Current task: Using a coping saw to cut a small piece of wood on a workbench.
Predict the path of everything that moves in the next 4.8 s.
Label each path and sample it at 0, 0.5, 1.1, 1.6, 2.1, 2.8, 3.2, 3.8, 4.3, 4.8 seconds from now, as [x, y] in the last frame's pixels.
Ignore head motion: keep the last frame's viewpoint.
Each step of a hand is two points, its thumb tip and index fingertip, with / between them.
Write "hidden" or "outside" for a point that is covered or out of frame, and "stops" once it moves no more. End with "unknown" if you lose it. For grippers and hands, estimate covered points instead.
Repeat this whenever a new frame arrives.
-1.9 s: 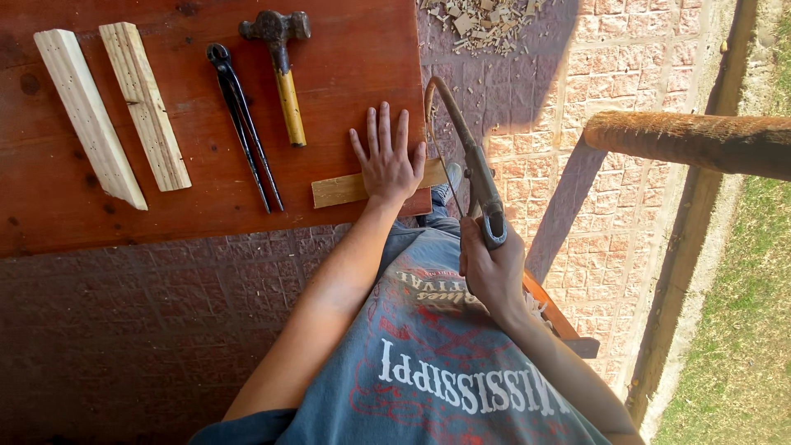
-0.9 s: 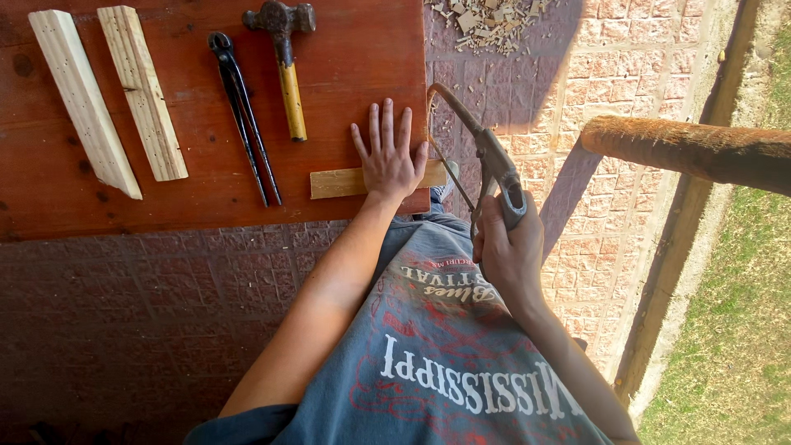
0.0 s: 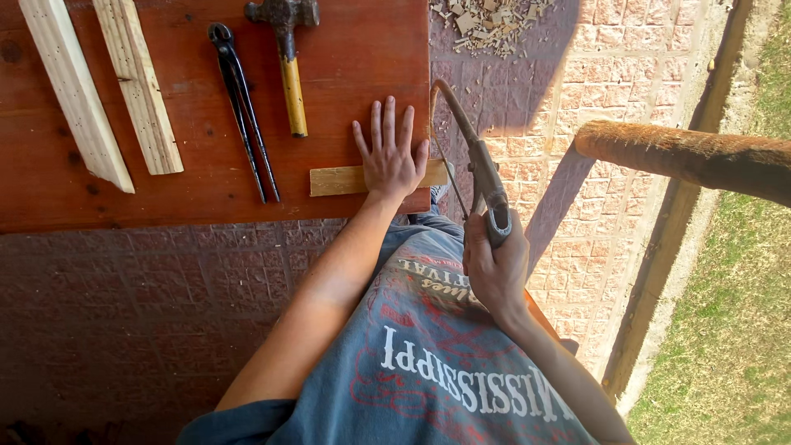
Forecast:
metal-framed hand saw with gray grip: [481, 161] [488, 155] [461, 117] [485, 159] [494, 166] [492, 152] [496, 166] [462, 124] [500, 165] [470, 129]
right hand: [475, 213]/[475, 229] [480, 210]/[477, 220] [451, 150]/[458, 143] [477, 207]/[474, 217] [482, 217]/[481, 228] [481, 199]/[482, 211] [488, 215]/[488, 227] [448, 153]/[455, 164] [492, 218]/[495, 227] [461, 164]/[464, 167]

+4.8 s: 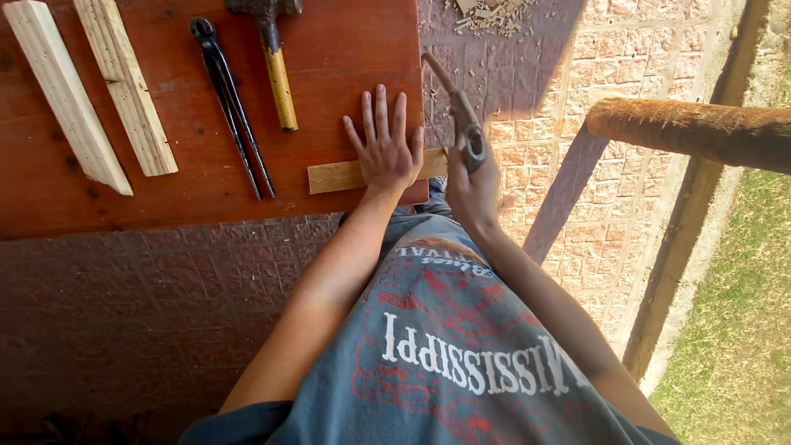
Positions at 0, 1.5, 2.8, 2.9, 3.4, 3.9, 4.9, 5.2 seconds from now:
metal-framed hand saw with gray grip: [462, 114] [452, 116] [452, 105] [451, 106] [447, 105] [485, 119] [512, 191] [512, 200]
right hand: [454, 151]/[457, 154] [442, 142]/[451, 147] [443, 140]/[450, 147] [444, 139]/[451, 147] [443, 137]/[449, 146] [481, 156]/[481, 167] [506, 256]/[508, 270] [500, 264]/[501, 278]

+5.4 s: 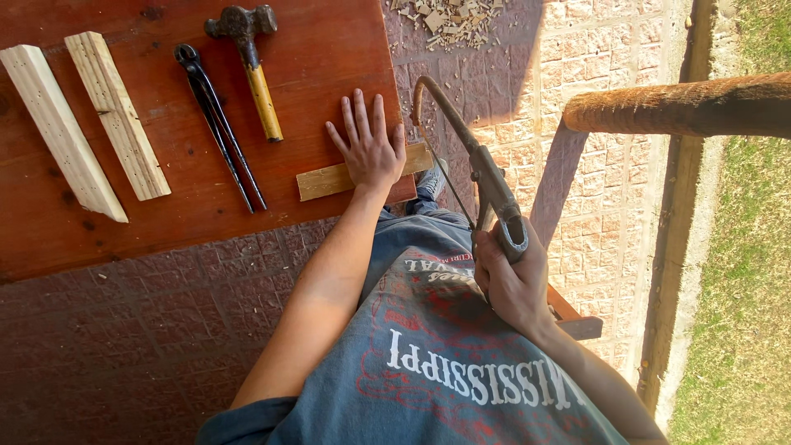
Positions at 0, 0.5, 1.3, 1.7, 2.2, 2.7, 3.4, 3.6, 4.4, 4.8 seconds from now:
metal-framed hand saw with gray grip: [486, 168] [490, 168] [429, 108] [463, 133] [430, 96] [479, 144] [471, 141] [470, 143] [463, 159] [475, 161]
left hand: [401, 127]/[380, 98] [402, 127]/[381, 98] [403, 128]/[380, 98] [402, 128]/[382, 100] [402, 122]/[378, 93] [405, 122]/[383, 94] [414, 132]/[397, 119] [417, 140]/[404, 146] [415, 132]/[400, 146] [418, 131]/[403, 145]
right hand: [481, 231]/[484, 249] [489, 231]/[490, 244] [425, 133]/[432, 139] [462, 187]/[465, 196] [428, 130]/[432, 137] [479, 198]/[483, 214] [475, 194]/[475, 213] [473, 198]/[474, 216] [458, 219]/[459, 248] [464, 221]/[463, 247]

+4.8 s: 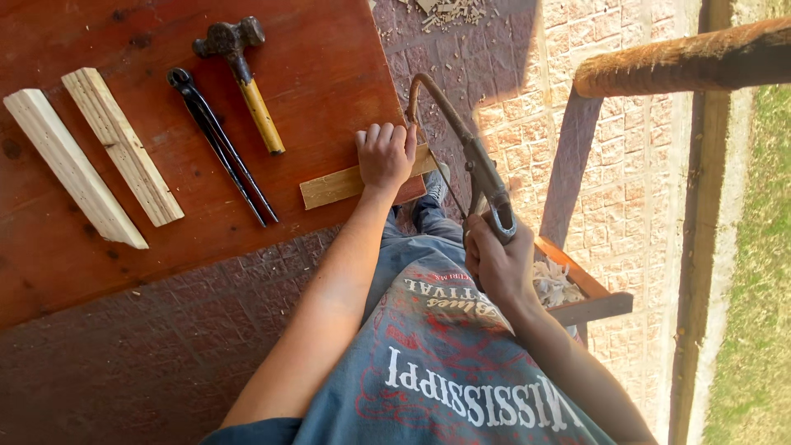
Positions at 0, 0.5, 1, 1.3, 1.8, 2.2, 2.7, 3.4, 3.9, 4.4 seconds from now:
metal-framed hand saw with gray grip: [478, 158] [483, 160] [480, 159] [493, 134] [466, 151] [479, 136] [452, 120] [456, 140] [456, 140] [471, 153]
right hand: [473, 221]/[475, 249] [482, 220]/[483, 243] [479, 219]/[482, 247] [491, 188]/[494, 207] [468, 210]/[470, 233] [476, 188]/[482, 208] [458, 176]/[467, 197] [460, 193]/[469, 223] [458, 196]/[464, 216] [462, 206]/[464, 231]

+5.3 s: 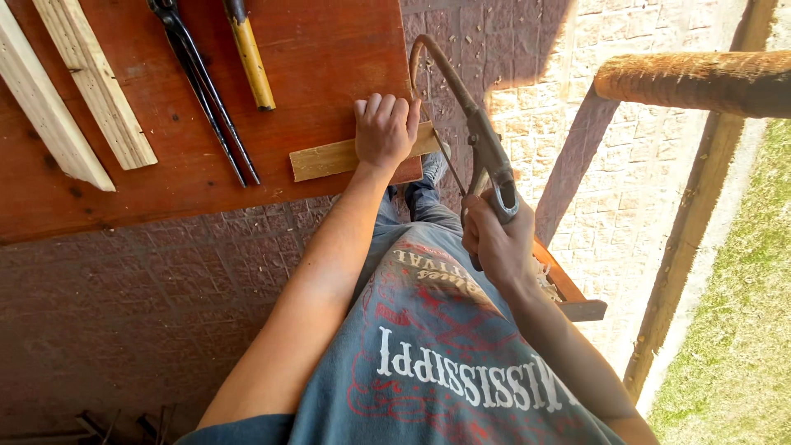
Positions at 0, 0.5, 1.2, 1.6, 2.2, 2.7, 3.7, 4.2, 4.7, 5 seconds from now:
metal-framed hand saw with gray grip: [482, 132] [484, 134] [476, 135] [478, 131] [467, 117] [472, 114] [491, 144] [456, 101] [482, 142] [485, 145]
right hand: [468, 201]/[466, 224] [494, 196]/[471, 222] [475, 186]/[457, 217] [479, 190]/[464, 221] [471, 171]/[460, 193] [477, 170]/[461, 187] [497, 203]/[482, 225] [459, 137]/[450, 158] [490, 198]/[477, 218] [493, 201]/[474, 223]

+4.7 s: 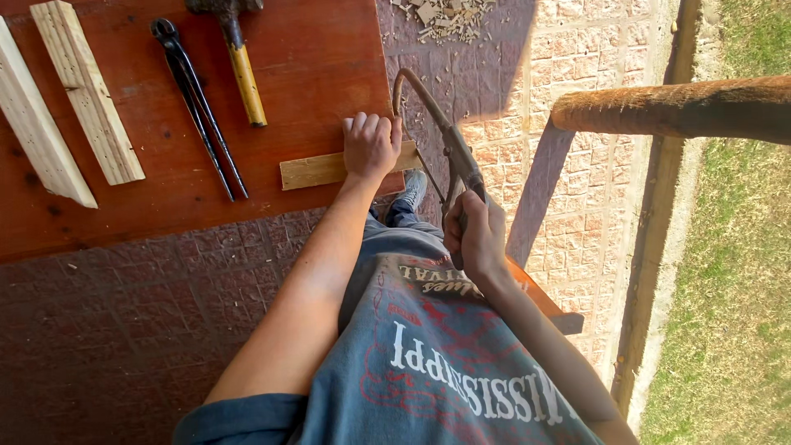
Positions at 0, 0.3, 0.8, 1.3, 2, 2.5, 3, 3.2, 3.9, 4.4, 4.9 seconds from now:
metal-framed hand saw with gray grip: [456, 148] [459, 149] [418, 110] [450, 138] [435, 105] [443, 132] [479, 170] [495, 179] [447, 131] [434, 118] [430, 126]
right hand: [467, 198]/[456, 217] [470, 198]/[454, 220] [430, 133]/[424, 158] [461, 184]/[451, 208] [437, 138]/[427, 165] [454, 173]/[448, 194] [490, 232]/[475, 254] [503, 231]/[485, 257] [452, 172]/[444, 195] [439, 155]/[431, 183] [431, 151]/[428, 176]

